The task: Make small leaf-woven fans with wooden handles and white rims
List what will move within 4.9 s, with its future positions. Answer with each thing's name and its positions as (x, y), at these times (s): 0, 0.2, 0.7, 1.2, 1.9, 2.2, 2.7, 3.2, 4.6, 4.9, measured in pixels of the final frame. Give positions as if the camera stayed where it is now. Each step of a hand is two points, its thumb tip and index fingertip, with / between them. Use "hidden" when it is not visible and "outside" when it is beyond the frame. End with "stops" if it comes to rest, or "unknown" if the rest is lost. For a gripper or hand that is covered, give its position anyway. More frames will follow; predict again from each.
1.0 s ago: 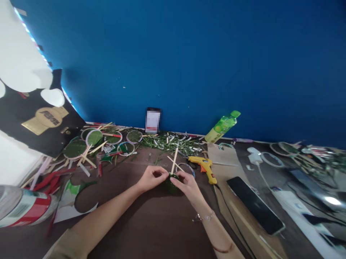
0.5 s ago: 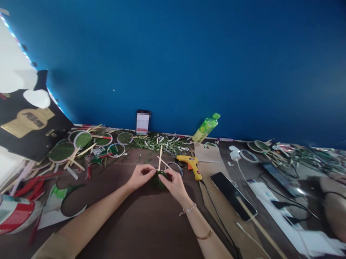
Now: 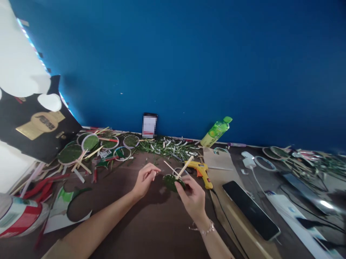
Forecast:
round green woven-leaf fan with wooden handle: (176, 180) (175, 184) (171, 192) (170, 187) (177, 180) (186, 188) (181, 191) (179, 190) (176, 192) (176, 192)
left hand: (156, 170)/(160, 171) (150, 166)/(152, 164) (147, 166)/(148, 162) (146, 164)/(149, 169) (152, 167)/(152, 164) (150, 167)/(152, 163) (151, 167)/(152, 164) (152, 167)/(152, 162) (151, 165)/(154, 165) (149, 166)/(152, 166)
right hand: (176, 182)/(178, 188) (177, 187)/(177, 189) (173, 194)/(170, 194) (172, 189)/(170, 188) (179, 183)/(179, 187) (187, 190)/(188, 193) (185, 194)/(185, 196) (182, 192)/(183, 194) (180, 194)/(179, 195) (179, 194)/(179, 195)

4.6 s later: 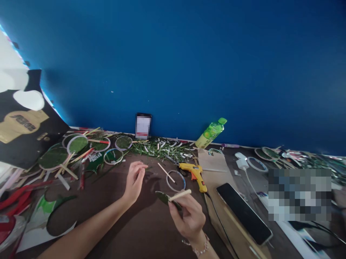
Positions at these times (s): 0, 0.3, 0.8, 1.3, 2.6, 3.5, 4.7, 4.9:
round green woven-leaf fan with wooden handle: (169, 199) (168, 199) (169, 196) (157, 187) (156, 191) (159, 190) stops
left hand: (143, 169)/(147, 169) (141, 170)/(144, 170) (143, 171)/(146, 171) (153, 181)/(152, 187) (155, 185)/(153, 190) (156, 186)/(156, 191) stops
right hand: (172, 202)/(171, 203) (172, 202)/(171, 203) (171, 197)/(171, 199) (157, 187)/(159, 192) (157, 188)/(159, 193) (159, 187)/(161, 193) stops

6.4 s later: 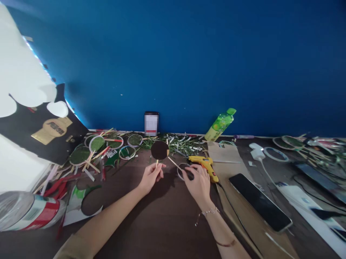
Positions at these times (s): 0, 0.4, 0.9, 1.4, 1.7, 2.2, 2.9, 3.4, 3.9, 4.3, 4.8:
round green woven-leaf fan with wooden handle: (159, 153) (161, 153) (155, 151) (154, 152) (155, 153) (156, 154) (157, 156) (164, 158) stops
flat wooden stick: (176, 165) (176, 165) (169, 162) (163, 166) (163, 166) (162, 168) (162, 169) (161, 180) (164, 178) (161, 177) (161, 178)
yellow hot glue gun: (205, 164) (205, 164) (205, 164) (205, 164) (205, 164) (205, 164) (205, 164) (205, 164) (204, 163) (200, 159) (192, 161)
left hand: (161, 163)/(165, 167) (160, 163)/(165, 165) (159, 161)/(163, 160) (160, 162)/(163, 159) (161, 164)/(164, 160) (163, 167)/(166, 164) (164, 168)/(167, 166) (164, 177)/(168, 176) (169, 175)/(171, 175) stops
right hand: (185, 170)/(186, 168) (184, 171)/(184, 172) (178, 174)/(176, 175) (172, 177)/(170, 182) (171, 177)/(170, 185) (169, 179)/(168, 186) (167, 181)/(168, 187) (196, 167)/(199, 166) (200, 167)/(209, 167) (197, 167)/(207, 159) (191, 171)/(198, 160)

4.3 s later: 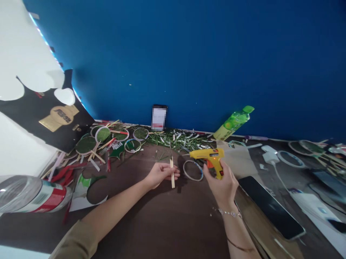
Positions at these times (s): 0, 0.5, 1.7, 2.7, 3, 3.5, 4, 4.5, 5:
yellow hot glue gun: (211, 158) (201, 160) stops
right hand: (206, 165)/(218, 159) (199, 169)/(209, 159) (202, 168)/(208, 159) (204, 167)/(211, 158) (203, 167)/(211, 158) (202, 167)/(209, 158) (202, 166)/(208, 158) (201, 167)/(206, 159) (197, 167)/(207, 159)

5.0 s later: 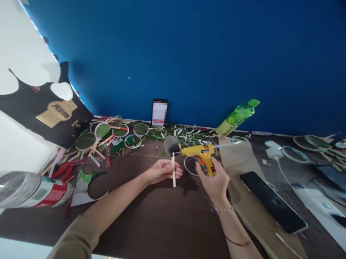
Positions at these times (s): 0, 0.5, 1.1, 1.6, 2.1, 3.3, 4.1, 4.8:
yellow hot glue gun: (203, 154) (204, 154) (203, 154) (204, 154) (204, 153) (203, 154) (210, 152) (216, 157)
right hand: (198, 163)/(209, 154) (201, 162)/(210, 154) (201, 163)/(209, 155) (202, 163)/(210, 154) (202, 162)/(211, 154) (203, 163)/(209, 154) (202, 161)/(214, 155) (208, 160)/(217, 157)

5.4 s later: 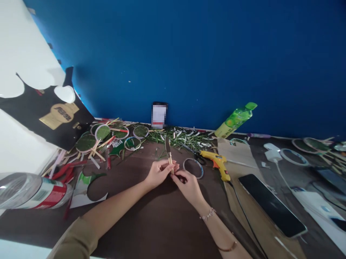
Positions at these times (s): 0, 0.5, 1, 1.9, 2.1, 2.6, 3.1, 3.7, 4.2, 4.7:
round green woven-leaf fan with wooden handle: (169, 151) (176, 146) (170, 150) (186, 159) (191, 167) (189, 170) (184, 177) (179, 154) (174, 147) (181, 157)
flat wooden stick: (171, 165) (177, 168) (174, 175) (175, 181) (176, 187) (172, 191) (165, 196) (169, 179) (171, 159) (174, 161)
left hand: (174, 165)/(176, 163) (173, 167)/(179, 165) (172, 176)/(178, 176) (175, 182)/(177, 181) (174, 189)/(177, 187) (170, 192)/(173, 192) (162, 196)/(167, 198) (169, 179)/(171, 181) (172, 163)/(172, 163) (172, 165)/(175, 165)
right hand: (173, 175)/(173, 177) (174, 177)/(173, 181) (176, 185)/(175, 191) (196, 168)/(194, 165) (200, 167)/(199, 167) (208, 166)/(199, 166) (199, 171)/(188, 169) (193, 168)/(189, 170) (177, 175)/(174, 176) (179, 174)/(176, 177)

